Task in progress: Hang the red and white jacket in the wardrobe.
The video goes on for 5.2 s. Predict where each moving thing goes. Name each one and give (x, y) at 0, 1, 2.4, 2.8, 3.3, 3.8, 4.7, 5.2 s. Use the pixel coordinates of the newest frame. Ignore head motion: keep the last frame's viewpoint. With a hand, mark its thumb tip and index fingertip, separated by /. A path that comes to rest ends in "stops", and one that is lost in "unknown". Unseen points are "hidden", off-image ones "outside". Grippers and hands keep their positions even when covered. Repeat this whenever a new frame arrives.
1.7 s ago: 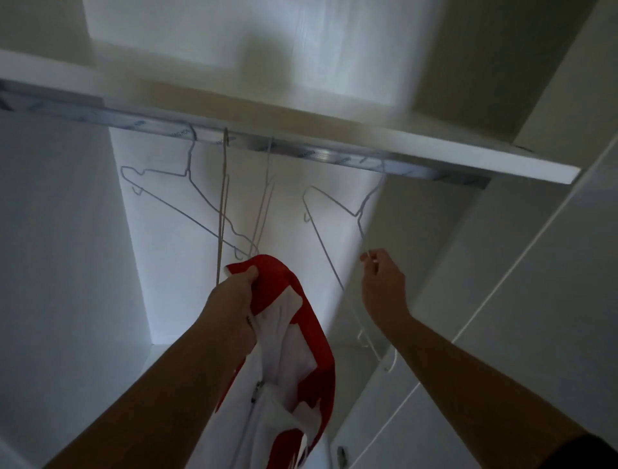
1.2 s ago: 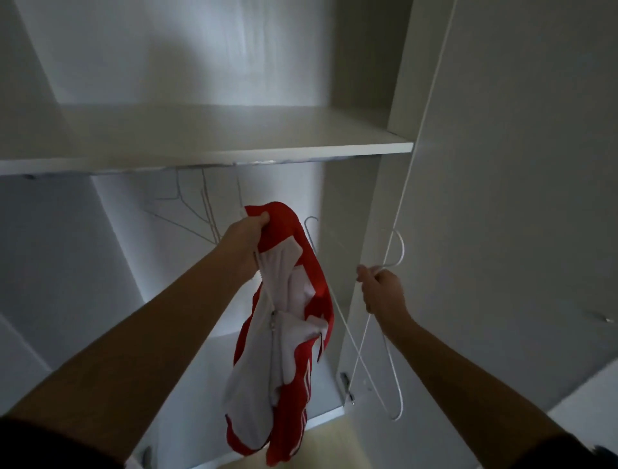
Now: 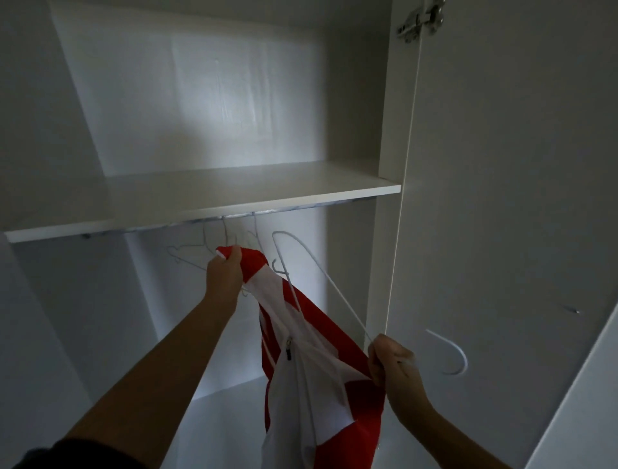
red and white jacket: (314, 377) (323, 420) (361, 370) (347, 322) (327, 277) (319, 275) (318, 284) (309, 288)
white wire hanger: (352, 329) (359, 364) (354, 293) (334, 269) (321, 227) (313, 225) (312, 231) (312, 231)
left hand: (234, 244)/(234, 252) (298, 288)/(294, 303) (302, 296)/(301, 294) (296, 269)/(298, 266) (282, 238)/(281, 236) (279, 237)/(278, 235) (274, 250)/(275, 249) (271, 261)/(275, 259)
right hand: (374, 342)/(374, 369) (351, 360)/(356, 388) (356, 298)/(358, 303) (333, 265)/(333, 273) (318, 224)/(318, 232) (310, 222)/(310, 228) (306, 285)/(311, 283) (300, 283)/(298, 289)

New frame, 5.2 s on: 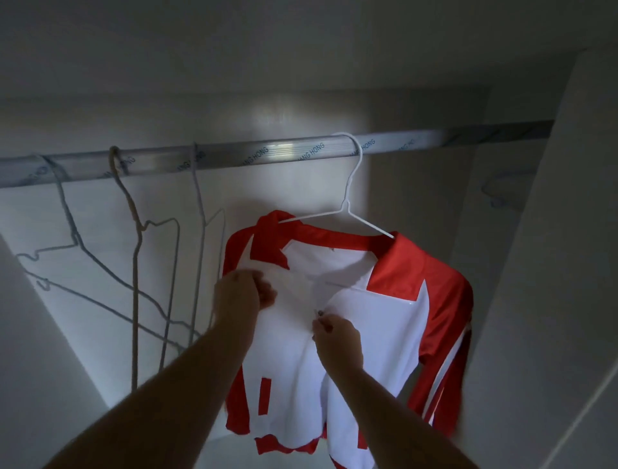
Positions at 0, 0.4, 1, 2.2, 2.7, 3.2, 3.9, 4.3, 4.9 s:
red and white jacket: (338, 338) (348, 343) (350, 335) (371, 338) (351, 337) (334, 338) (338, 318) (341, 322) (325, 345)
white wire hanger: (344, 213) (344, 213) (344, 213) (340, 214) (342, 211) (337, 217) (332, 209) (333, 198) (333, 189)
left hand: (254, 277)/(264, 275) (346, 352)/(327, 346) (346, 375)/(336, 379) (340, 257)/(346, 267) (296, 243)/(311, 255) (306, 236)/(311, 250) (310, 240)/(305, 248) (319, 221)/(320, 243) (304, 293)/(309, 287)
right hand: (320, 321)/(315, 333) (328, 330)/(335, 343) (348, 252)/(344, 255) (366, 254)/(364, 236) (370, 212)/(357, 217) (359, 215)/(372, 211) (363, 192)/(346, 184) (354, 198)/(348, 183) (334, 247)/(332, 243)

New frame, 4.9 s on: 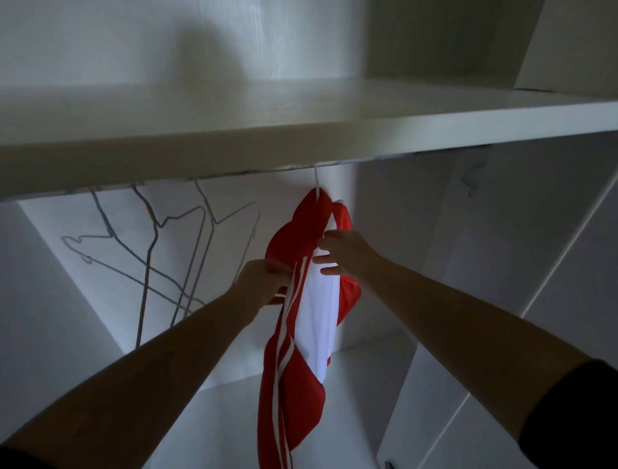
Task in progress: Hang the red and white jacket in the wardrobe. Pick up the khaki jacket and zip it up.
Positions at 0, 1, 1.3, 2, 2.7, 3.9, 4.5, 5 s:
red and white jacket: (304, 319) (355, 314) (344, 315) (357, 351) (354, 326) hidden hidden hidden
white wire hanger: (317, 193) (344, 206) (341, 203) (350, 197) (343, 199) hidden hidden hidden
left hand: (289, 279)/(294, 274) (309, 274)/(313, 274) (318, 302)/(325, 303) (358, 247)/(351, 255) (361, 275)/(354, 282) unknown
right hand: (315, 243)/(313, 240) (384, 258)/(391, 255) (417, 305)/(415, 296) (407, 321)/(428, 329) (461, 342)/(448, 325) unknown

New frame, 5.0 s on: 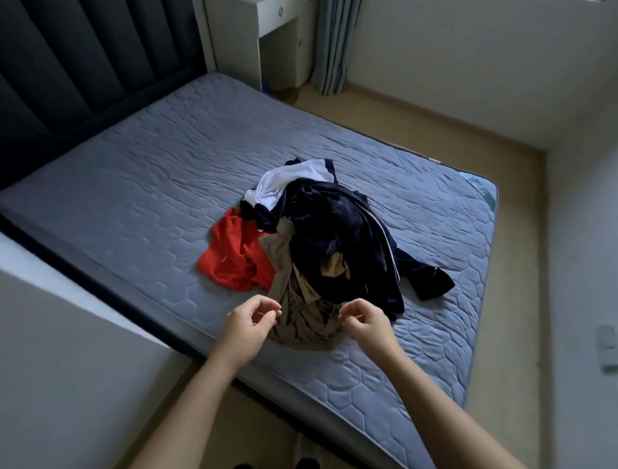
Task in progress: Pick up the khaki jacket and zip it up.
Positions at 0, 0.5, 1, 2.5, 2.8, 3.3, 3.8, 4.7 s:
dark navy velvet garment: (350, 247) (350, 247) (380, 227) (371, 195) stops
khaki jacket: (301, 300) (301, 300) (301, 300) (338, 239) (393, 267) (466, 324) (458, 301) (467, 260)
left hand: (271, 315)/(280, 312) (264, 260)/(268, 258) (276, 273)/(280, 273) (303, 221)/(299, 225) (337, 218)/(336, 234) (559, 219)/(537, 204) (579, 142)/(558, 173) (396, 210)/(399, 197)
right hand: (351, 320)/(340, 317) (307, 262)/(297, 234) (368, 252)/(369, 246) (375, 199)/(365, 201) (507, 205)/(501, 198) (573, 215)/(588, 251) (539, 292)/(534, 244) outside

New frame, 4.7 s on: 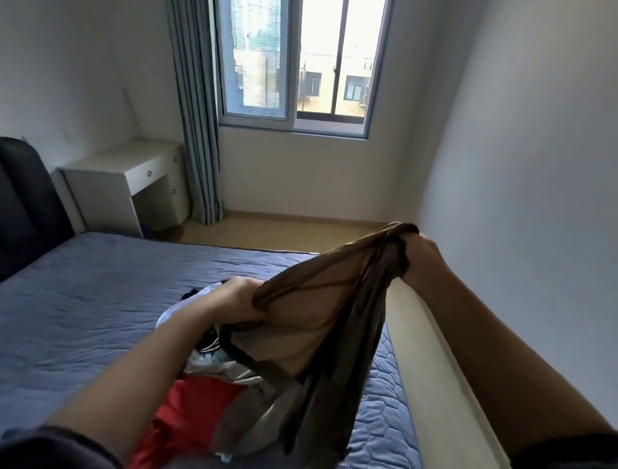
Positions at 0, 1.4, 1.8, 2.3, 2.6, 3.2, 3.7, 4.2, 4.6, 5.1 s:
khaki jacket: (328, 334) (370, 178) (333, 276) (313, 417) (313, 417) (313, 431) (316, 438) (318, 441) (321, 435) (323, 429)
left hand: (267, 318)/(266, 308) outside (314, 180)/(318, 179) (296, 370)/(295, 365) outside outside outside outside outside outside
right hand: (393, 235)/(389, 231) (432, 106)/(421, 109) (363, 227)/(358, 229) (339, 392)/(342, 386) outside outside outside outside outside outside

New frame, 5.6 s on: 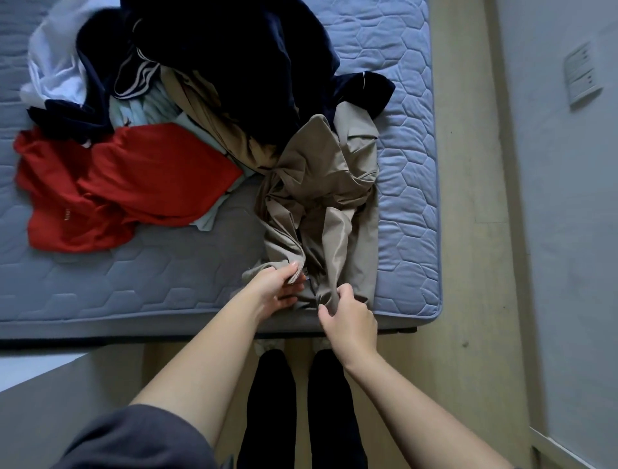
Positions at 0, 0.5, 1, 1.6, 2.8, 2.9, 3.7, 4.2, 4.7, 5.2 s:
khaki jacket: (321, 213) (327, 208) (332, 207) (330, 210) (313, 208) (314, 208) (308, 208) (310, 206) (308, 207) (308, 212)
left hand: (299, 262)/(304, 272) (320, 254)/(333, 264) (309, 244)/(317, 244) (309, 245)/(317, 251) (299, 273)/(296, 273) (299, 272)/(296, 272) (296, 264)/(291, 272) (302, 271)/(297, 273) (299, 282)/(287, 295) (288, 304)/(268, 313)
right hand: (323, 300)/(338, 294) (320, 318)/(326, 306) (336, 293)/(336, 295) (310, 313)/(306, 300) (308, 291)/(306, 289) (308, 291)/(306, 288) (305, 281)/(303, 281) (312, 273)/(312, 270) (303, 291)/(303, 285) (311, 254)/(314, 257)

